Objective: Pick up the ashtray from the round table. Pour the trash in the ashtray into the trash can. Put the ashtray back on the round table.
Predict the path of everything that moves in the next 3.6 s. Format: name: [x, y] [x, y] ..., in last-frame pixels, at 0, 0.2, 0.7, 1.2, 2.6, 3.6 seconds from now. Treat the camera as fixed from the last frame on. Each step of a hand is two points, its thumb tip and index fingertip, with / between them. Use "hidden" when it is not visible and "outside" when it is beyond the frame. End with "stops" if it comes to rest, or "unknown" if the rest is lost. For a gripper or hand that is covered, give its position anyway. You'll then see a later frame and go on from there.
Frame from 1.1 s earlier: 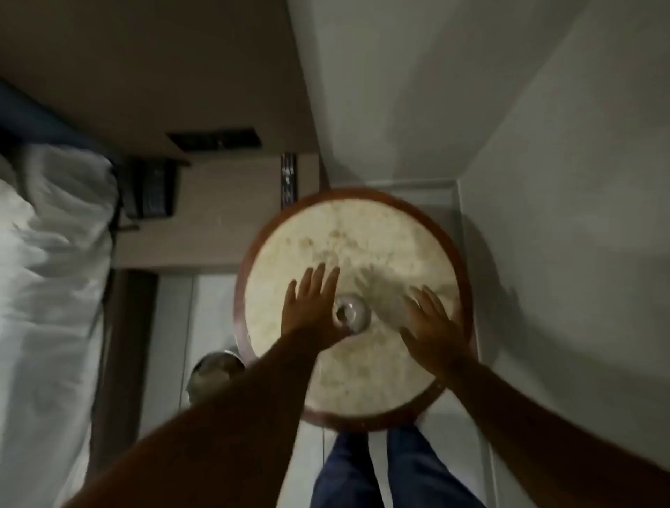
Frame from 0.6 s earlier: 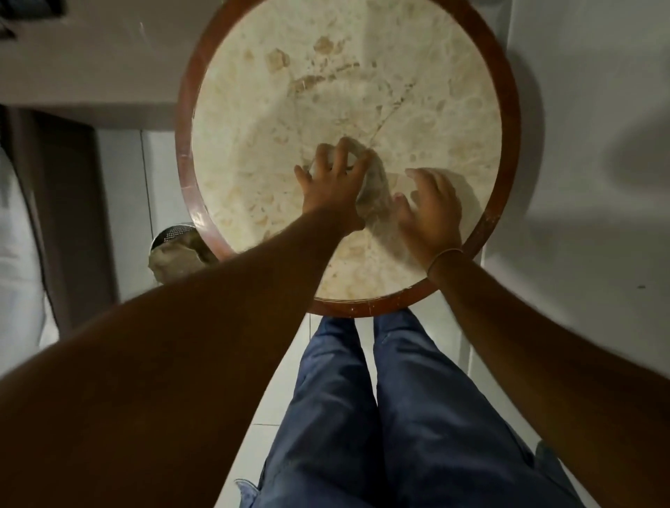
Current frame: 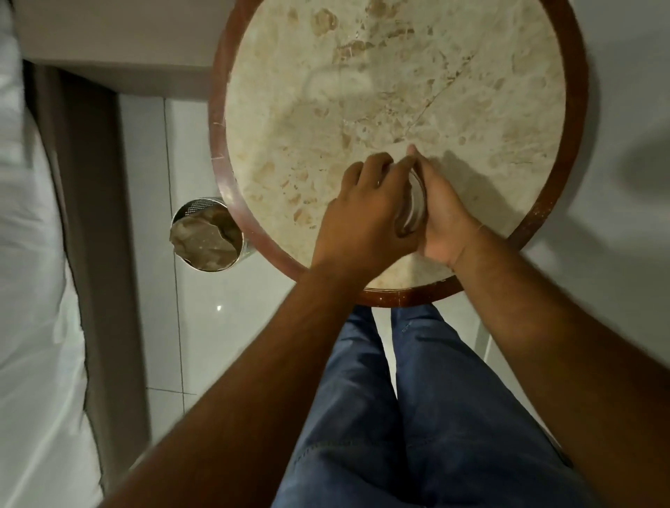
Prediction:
shiny metal ring-shaped ashtray lid: [399, 201] [366, 216] [213, 322] [192, 372] [150, 334] [364, 191]
round metal ashtray bowl: [409, 204] [378, 218] [256, 248] [152, 263] [153, 256] [376, 195]
left hand: [414, 230]/[401, 158] [391, 255]/[368, 174] [248, 320]/[190, 283] [218, 356]/[158, 352] [167, 319]/[126, 315] [397, 214]/[366, 144]
right hand: [406, 150]/[365, 177] [363, 164]/[331, 195] [229, 208]/[234, 240] [135, 281]/[131, 243] [111, 241]/[144, 249] [397, 149]/[359, 177]

